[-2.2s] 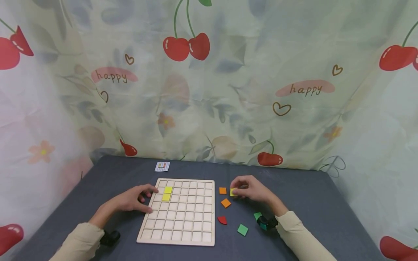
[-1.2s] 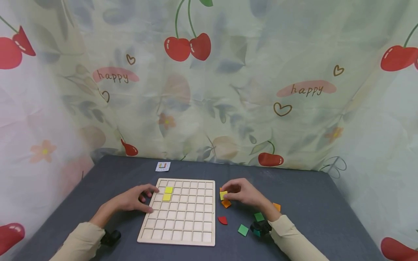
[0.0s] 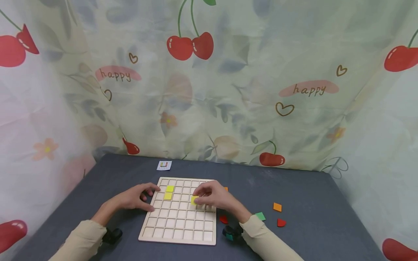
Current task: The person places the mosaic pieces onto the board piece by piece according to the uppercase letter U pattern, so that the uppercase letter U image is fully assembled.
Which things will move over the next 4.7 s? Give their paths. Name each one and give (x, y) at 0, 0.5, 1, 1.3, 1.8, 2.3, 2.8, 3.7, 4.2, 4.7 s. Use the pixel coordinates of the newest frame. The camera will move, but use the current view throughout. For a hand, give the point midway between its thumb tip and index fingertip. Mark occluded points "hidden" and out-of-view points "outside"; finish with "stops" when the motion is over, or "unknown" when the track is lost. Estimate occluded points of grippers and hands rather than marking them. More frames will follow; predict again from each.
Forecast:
yellow square tile: (195, 200) (183, 201) (174, 201) (170, 202) (167, 202) stops
right hand: (194, 197) (184, 196) (175, 197) (173, 197) (168, 197) (167, 199) (166, 199) (166, 200) (167, 200) (178, 194)

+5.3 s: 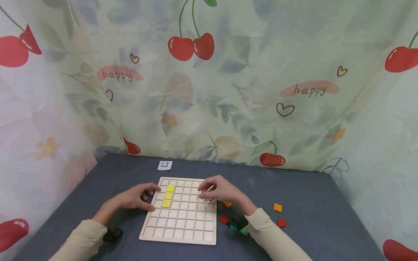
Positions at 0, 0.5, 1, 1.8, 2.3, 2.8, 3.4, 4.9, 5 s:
red quarter-circle tile: (223, 219) (223, 219) (223, 219) (223, 219) (223, 219) (224, 219) (224, 219) (214, 210) (211, 209)
right hand: (200, 191) (218, 192) (224, 204) (224, 210) (224, 213) (224, 216) (224, 216) (212, 205) (210, 204)

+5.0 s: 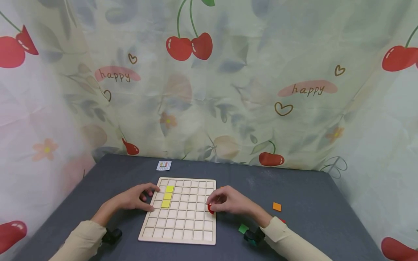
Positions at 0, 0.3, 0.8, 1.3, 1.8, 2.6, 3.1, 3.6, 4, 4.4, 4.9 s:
red quarter-circle tile: (210, 209) (206, 208) (196, 206) (183, 205) (172, 206) (165, 210) stops
right hand: (209, 204) (204, 202) (196, 200) (183, 199) (172, 200) (164, 202) (164, 204) (165, 204) (165, 206) (164, 206) (170, 200)

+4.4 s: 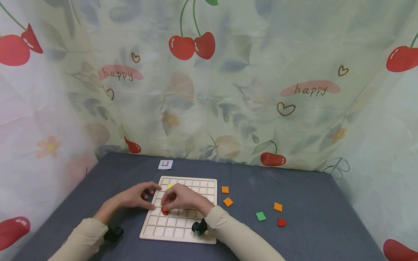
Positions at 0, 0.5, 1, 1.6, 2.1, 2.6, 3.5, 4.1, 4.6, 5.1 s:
right hand: (165, 205) (171, 199) (184, 195) (207, 194) (224, 200) (235, 204) (241, 215) (242, 222) (240, 225) (241, 226)

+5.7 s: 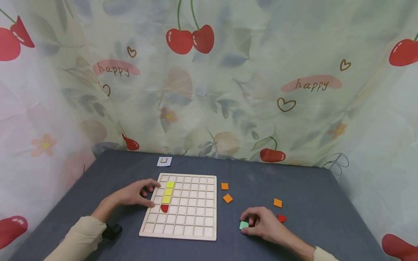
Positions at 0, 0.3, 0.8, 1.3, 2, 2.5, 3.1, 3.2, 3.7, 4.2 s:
green square tile: (244, 225) (244, 226) (242, 227) (237, 228) (225, 219) (212, 211) (204, 204) (202, 204) (192, 203) (184, 202)
right hand: (239, 222) (239, 223) (237, 224) (233, 225) (223, 214) (212, 204) (203, 199) (201, 199) (193, 197) (185, 198)

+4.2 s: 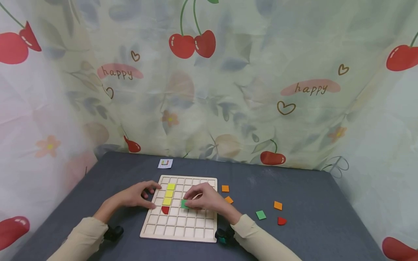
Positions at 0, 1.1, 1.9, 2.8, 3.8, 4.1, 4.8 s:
green square tile: (185, 204) (172, 210) stops
right hand: (185, 200) (173, 205) (174, 206) (180, 204) (211, 207) (220, 208) (244, 204)

